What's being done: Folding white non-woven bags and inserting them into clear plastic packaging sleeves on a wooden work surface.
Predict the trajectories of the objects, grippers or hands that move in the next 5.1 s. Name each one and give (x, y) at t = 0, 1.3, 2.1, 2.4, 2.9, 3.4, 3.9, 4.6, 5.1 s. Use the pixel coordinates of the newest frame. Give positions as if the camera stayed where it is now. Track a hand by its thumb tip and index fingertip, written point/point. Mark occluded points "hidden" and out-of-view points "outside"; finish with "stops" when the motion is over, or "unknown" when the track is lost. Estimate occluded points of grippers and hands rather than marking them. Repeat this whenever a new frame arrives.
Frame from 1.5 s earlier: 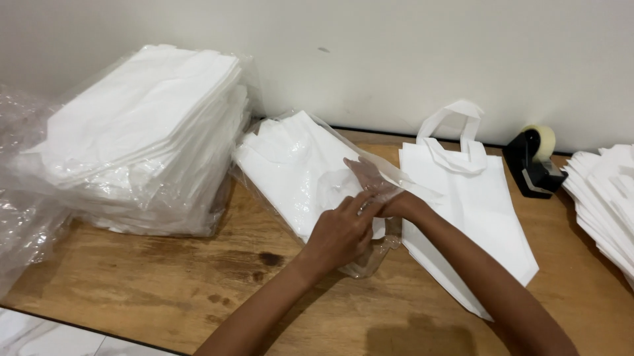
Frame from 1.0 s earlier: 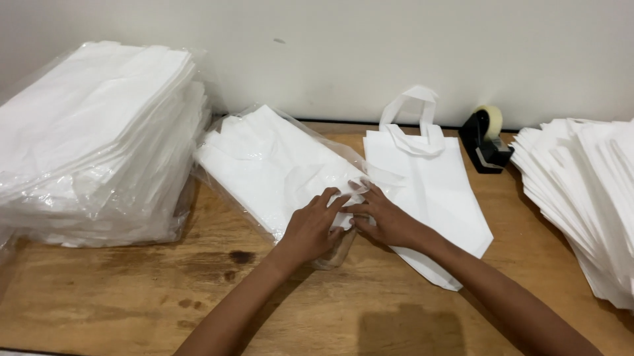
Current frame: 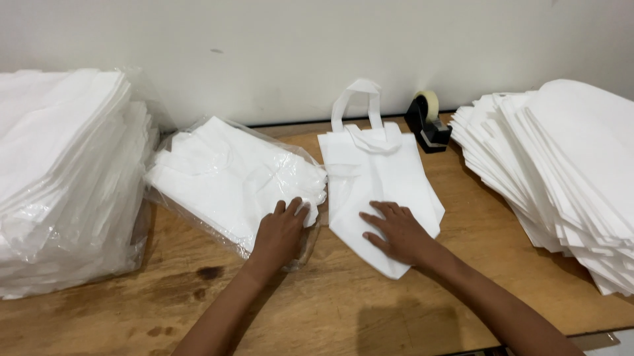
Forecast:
white non-woven tote bag: (379, 194) (418, 245) (379, 244) (350, 224) (308, 206) (283, 200) (266, 198) (238, 180) (232, 183)
clear plastic sleeve of white bags: (236, 184) (235, 187) (228, 186) stops
left hand: (298, 232)/(306, 208) (285, 210)/(301, 180) (296, 204)/(303, 180) (295, 211)/(313, 188) (293, 213)/(312, 188) (293, 209)/(311, 187) (290, 209)/(310, 182) (293, 216)/(312, 184) (296, 211)/(307, 182)
right hand: (366, 235)/(361, 219) (330, 263)/(313, 249) (299, 194)/(293, 187) (262, 176)/(247, 168) (241, 160)/(233, 154) (224, 153)/(228, 153) (297, 205)/(282, 188) (250, 200)/(233, 184) (269, 175)/(253, 172)

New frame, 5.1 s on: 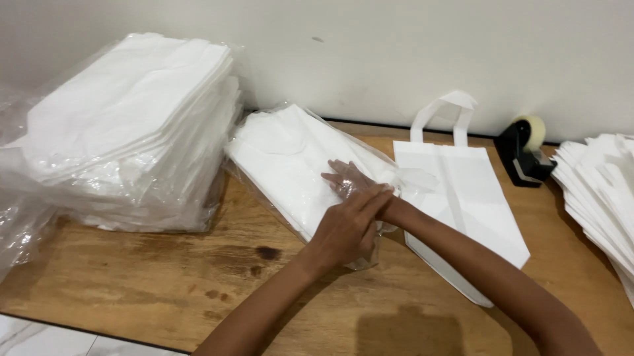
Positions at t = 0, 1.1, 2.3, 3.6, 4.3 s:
white non-woven tote bag: (460, 212) (463, 273) (459, 280) (466, 283) (461, 281)
clear plastic sleeve of white bags: (309, 176) (319, 177) stops
left hand: (374, 219)/(394, 192) (387, 235)/(391, 209) (398, 245)/(395, 216) (399, 243)/(394, 215) (395, 243)/(390, 194)
right hand: (346, 174)/(330, 167) (463, 243)/(462, 240) (502, 199)/(478, 187) (478, 249)/(464, 228) (456, 240)/(468, 180)

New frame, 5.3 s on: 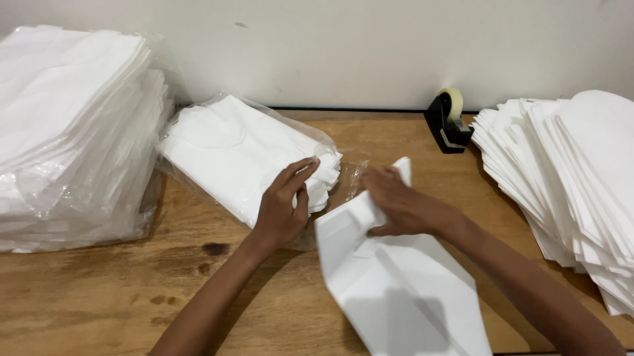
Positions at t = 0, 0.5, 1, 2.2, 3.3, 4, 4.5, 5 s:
white non-woven tote bag: (396, 277) (375, 250) (354, 239) (268, 170) (255, 163) (247, 158) stops
left hand: (300, 187)/(319, 162) (308, 192)/(326, 177) (316, 204)/(333, 181) (310, 207)/(332, 174) (311, 200)/(331, 179) (313, 213)/(305, 157) (296, 186)/(298, 150) (280, 178)/(289, 143)
right hand: (370, 236)/(361, 191) (315, 191)/(311, 169) (277, 180)/(279, 166) (215, 127)/(209, 123) (222, 163)/(219, 138) (315, 184)/(314, 177) (317, 185)/(322, 167) (333, 189)/(325, 161)

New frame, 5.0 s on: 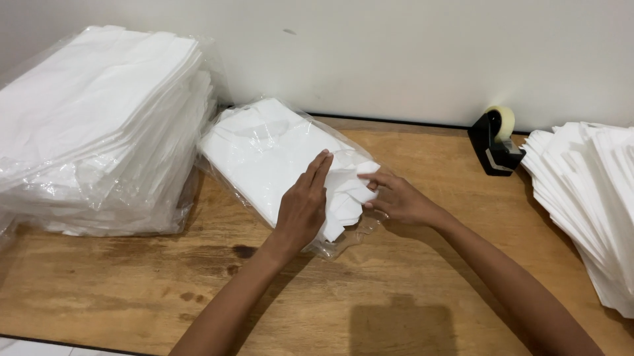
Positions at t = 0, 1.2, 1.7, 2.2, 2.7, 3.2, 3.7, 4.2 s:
left hand: (318, 190)/(330, 156) (331, 183)/(341, 165) (355, 226)/(357, 206) (351, 221)/(343, 207) (333, 195)/(334, 196) (347, 207)/(340, 205) (341, 204)/(337, 202) (342, 207)/(338, 205)
right hand: (369, 206)/(363, 175) (347, 179)/(347, 174) (341, 179)/(341, 174) (364, 215)/(364, 205) (365, 215)/(364, 200) (359, 205)/(356, 201) (365, 222)/(360, 215) (365, 224)/(358, 216)

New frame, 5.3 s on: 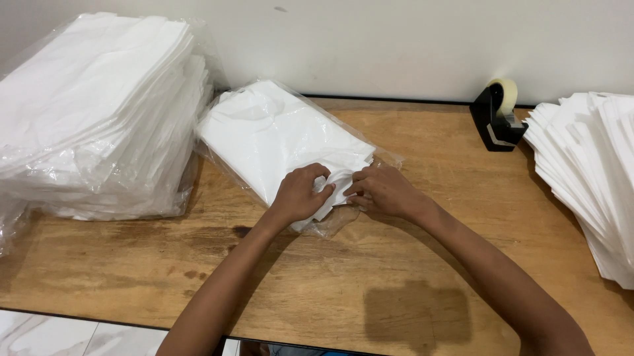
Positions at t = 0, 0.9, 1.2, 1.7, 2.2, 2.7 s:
left hand: (332, 185)/(329, 178) (334, 195)/(332, 186) (332, 189)/(330, 180) (339, 201)/(335, 185) (335, 193)/(333, 184) (342, 198)/(341, 185)

